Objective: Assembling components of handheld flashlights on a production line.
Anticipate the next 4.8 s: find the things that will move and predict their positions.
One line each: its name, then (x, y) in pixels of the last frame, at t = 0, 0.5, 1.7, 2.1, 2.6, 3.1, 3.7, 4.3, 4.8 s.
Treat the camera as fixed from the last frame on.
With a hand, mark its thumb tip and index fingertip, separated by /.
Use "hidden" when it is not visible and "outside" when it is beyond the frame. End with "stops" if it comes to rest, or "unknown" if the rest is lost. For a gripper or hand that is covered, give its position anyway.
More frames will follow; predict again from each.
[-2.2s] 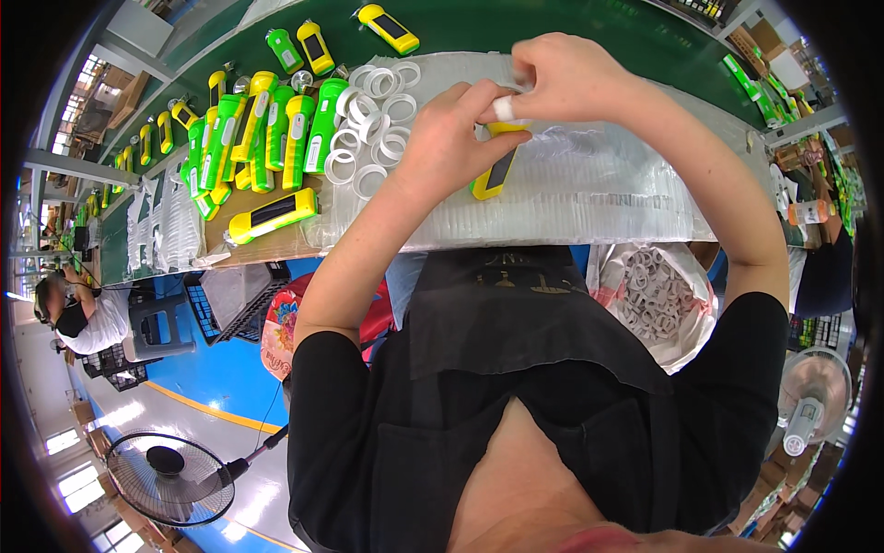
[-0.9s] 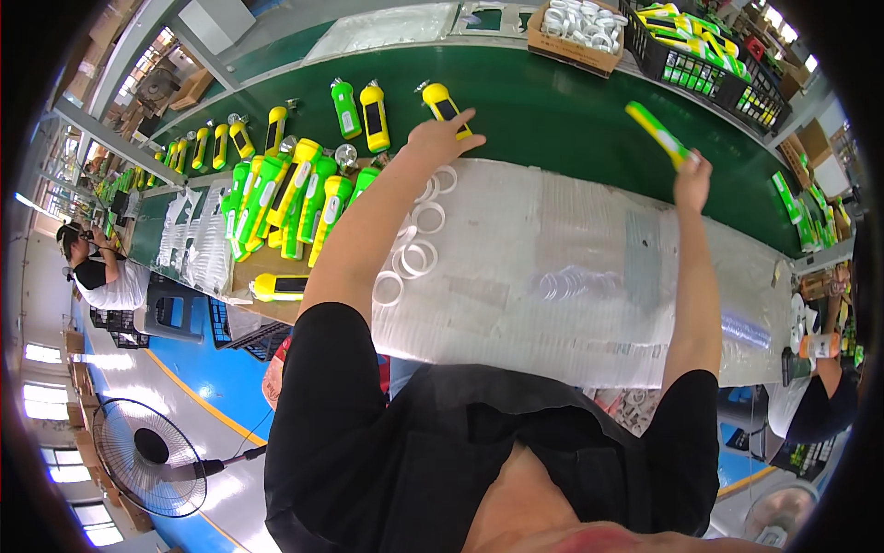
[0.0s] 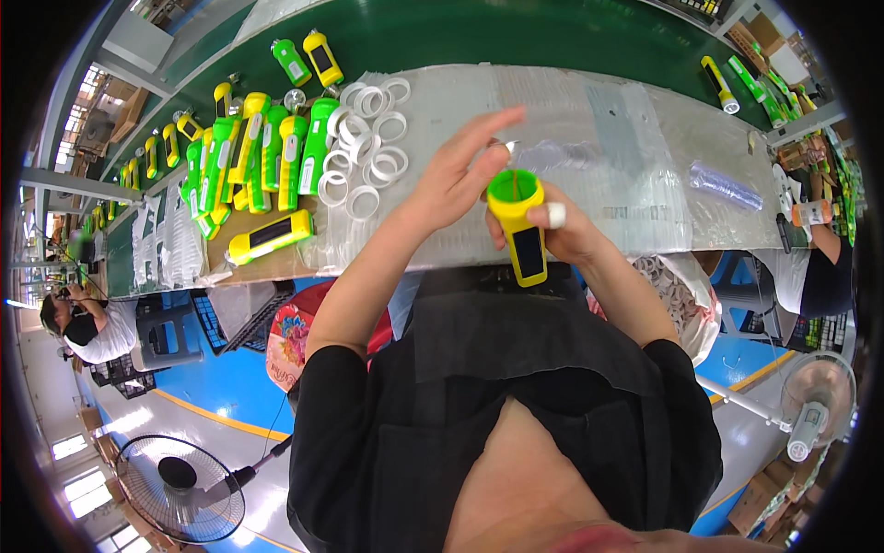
yellow and green flashlight: (522, 228) (529, 250) (470, 239) (417, 170) (434, 166) (458, 174) (471, 194) (457, 222) (466, 268)
white plastic ring: hidden hidden (358, 204) (361, 164) (430, 118) (457, 128) (494, 131) (494, 136) (496, 155)
left hand: (504, 143)/(509, 114) (514, 207)/(534, 180) (479, 204)/(498, 172) (401, 173)/(392, 148) (445, 154)/(439, 124) (464, 166)/(463, 130) (514, 165)/(499, 129) (521, 160)/(506, 124) (523, 159)/(508, 125)
right hand: (535, 201)/(489, 193) (512, 199)/(499, 175) (485, 197)/(463, 182) (463, 132)/(446, 112) (446, 139)/(431, 116) (475, 143)/(471, 105) (514, 155)/(508, 118) (509, 144)/(523, 100) (499, 142)/(523, 105)

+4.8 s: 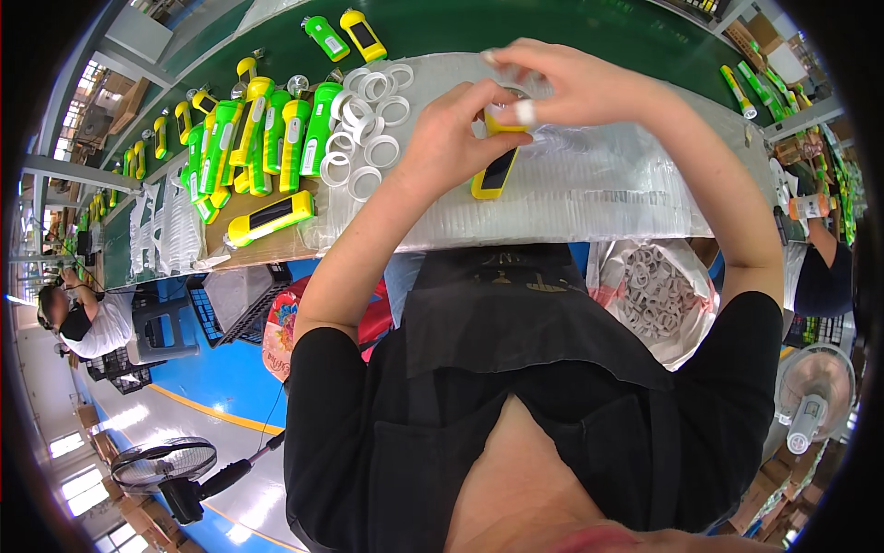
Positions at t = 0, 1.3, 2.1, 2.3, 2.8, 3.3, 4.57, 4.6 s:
yellow and green flashlight: (497, 153) (497, 126) (637, 7) (705, 37) stops
yellow and green flashlight: (363, 35) (363, 35) (382, 26) (440, 22) (523, 175) (516, 225) (523, 216) (520, 216)
white plastic ring: (508, 104) (532, 50) (652, 29) (721, 54) stops
left hand: (526, 138)/(511, 104) (526, 183)/(509, 86) (416, 53)/(407, 40) (466, 70)/(461, 46) (478, 104)/(477, 77) (513, 176)/(530, 158) (500, 179)/(520, 155) (497, 178)/(516, 154)
right hand: (503, 120)/(526, 87) (545, 108)/(545, 69) (650, 35)/(666, 33) (584, 31)/(581, 34) (545, 126)/(499, 127) (503, 177)/(478, 168) (512, 174)/(492, 168) (508, 174)/(488, 168)

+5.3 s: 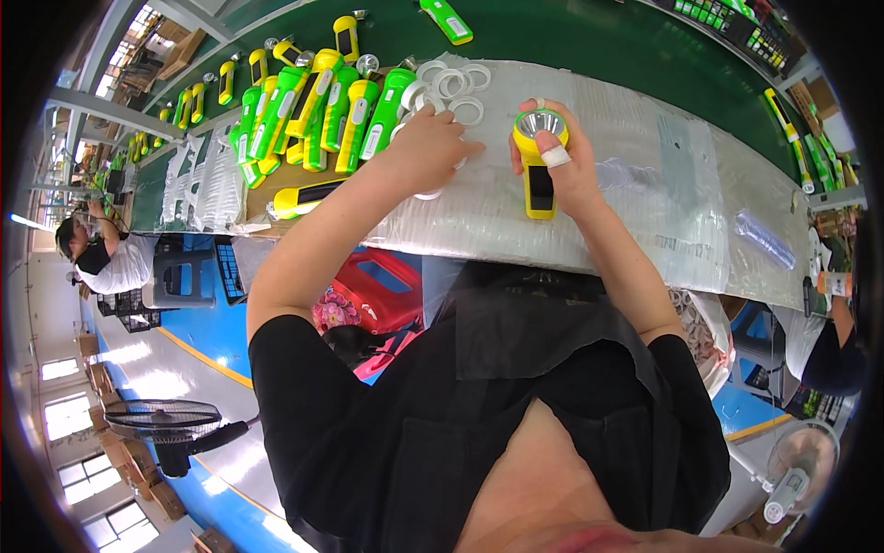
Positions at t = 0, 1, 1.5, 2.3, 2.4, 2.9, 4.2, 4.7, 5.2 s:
yellow and green flashlight: (539, 166) (531, 180) (544, 171) (560, 183) (559, 184) (563, 193) (691, 250) (674, 283) (621, 216)
white plastic ring: (447, 149) (574, 115) (533, 116) (565, 143) (569, 142) (579, 144) (694, 200) (678, 248) (611, 180)
left hand: (448, 160)/(480, 145) (563, 138)/(553, 120) (527, 154)/(527, 125) (566, 178)/(557, 140) (570, 177)/(560, 141) (575, 166)/(568, 133) (605, 208)/(610, 140) (632, 251)/(650, 183) (634, 204)/(635, 174)
right hand: (533, 128)/(523, 107) (510, 157)/(498, 125) (524, 136)/(513, 109) (581, 163)/(560, 124) (580, 164)/(570, 130) (576, 154)/(582, 112) (664, 250)/(682, 246) (641, 276)/(667, 270) (579, 240)/(586, 209)

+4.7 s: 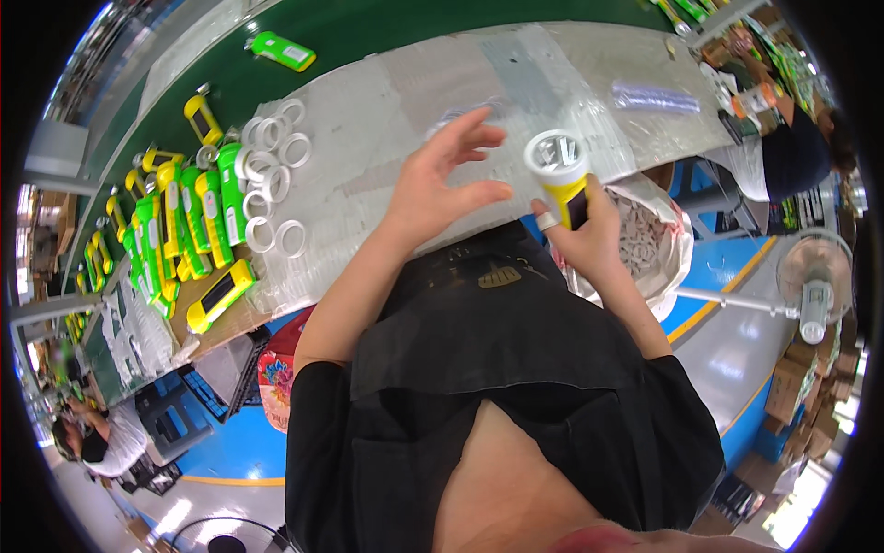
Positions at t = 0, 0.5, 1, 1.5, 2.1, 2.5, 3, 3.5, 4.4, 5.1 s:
yellow and green flashlight: (568, 194) (461, 170) outside outside stops
green and yellow flashlight: (282, 51) (282, 51) (282, 51) (353, 23) (444, 225) (453, 244) (474, 220) (500, 196) (420, 235) (380, 168)
white plastic ring: (557, 156) (437, 138) (459, 4) (601, 4) stops
white plastic ring: (290, 238) (290, 238) (290, 238) (290, 238) (290, 238) (290, 238) (290, 238) (290, 238) (290, 238) (320, 132)
left hand: (505, 188)/(490, 111) (474, 144)/(462, 113) (381, 45)/(349, 12) (389, 62)/(381, 41) (371, 127)/(392, 110) (452, 237)/(438, 168) (459, 224)/(446, 147) (444, 150)/(428, 116) (389, 197)/(393, 158) (343, 162)/(319, 146)
right hand: (537, 203)/(563, 182) (453, 205)/(446, 171) outside (461, 5)/(462, 2) (432, 208)/(401, 195) (421, 224)/(398, 188) (441, 181)/(414, 173) (490, 146)/(464, 141) (396, 183)/(374, 176) (356, 140)/(338, 121)

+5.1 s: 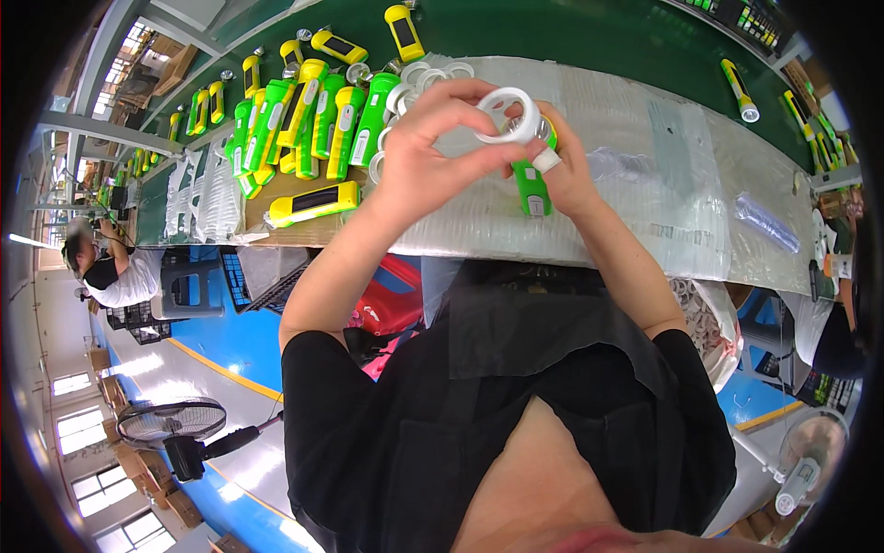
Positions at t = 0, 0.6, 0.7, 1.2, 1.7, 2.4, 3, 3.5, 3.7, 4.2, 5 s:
green and yellow flashlight: (532, 171) (545, 173) (551, 173) (555, 176) (559, 179) (559, 176) (594, 195) (666, 44) (703, 60) (746, 82) (746, 82)
yellow and green flashlight: (403, 32) (403, 32) (403, 32) (403, 32) (403, 32) (403, 32) (403, 32) (424, 25) (451, 18) (593, 190) (624, 244)
white plastic ring: (507, 116) (552, 130) (566, 136) (573, 141) (584, 132) (578, 129) (639, 176) (694, 65) (705, 71) (760, 104) (760, 104)
left hand: (507, 150)/(494, 126) (547, 172)/(550, 131) (563, 178)/(560, 131) (576, 177)/(571, 136) (593, 170)/(587, 133) (589, 169)/(580, 130) (575, 213)/(589, 162) (455, 47)/(444, 28) (467, 44)/(466, 28) (548, 133)/(545, 100) (596, 172)/(596, 136)
right hand: (520, 136)/(509, 110) (565, 150)/(562, 97) (579, 156)/(572, 114) (595, 163)/(576, 126) (581, 147)/(611, 121) (574, 138)/(605, 117) (617, 150)/(607, 110) (685, 50)/(698, 57) (693, 65)/(705, 59) (605, 144)/(570, 134) (636, 191)/(615, 170)

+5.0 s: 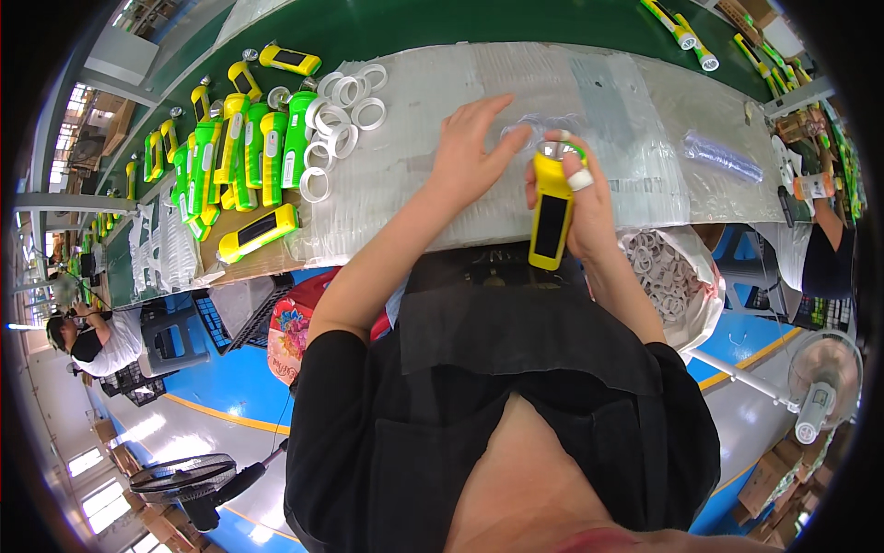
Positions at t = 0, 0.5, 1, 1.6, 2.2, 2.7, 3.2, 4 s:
yellow and green flashlight: (552, 207) (563, 205) (475, 203) (441, 126) (446, 132) (458, 141) (471, 149) (473, 162)
white plastic ring: (367, 113) (367, 113) (367, 113) (376, 115) (433, 91) (483, 96) (492, 105) (500, 96)
left hand: (522, 142)/(517, 105) (510, 147)/(507, 112) (457, 164)/(485, 142) (370, 124)/(401, 98) (441, 129)/(437, 98) (488, 140)/(482, 94) (504, 143)/(490, 107) (518, 128)/(499, 92)
right hand: (565, 152)/(542, 135) (564, 154)/(537, 143) (464, 167)/(448, 155) (448, 102)/(436, 88) (446, 102)/(428, 86) (499, 111)/(486, 70) (512, 127)/(504, 94) (507, 115)/(529, 70)

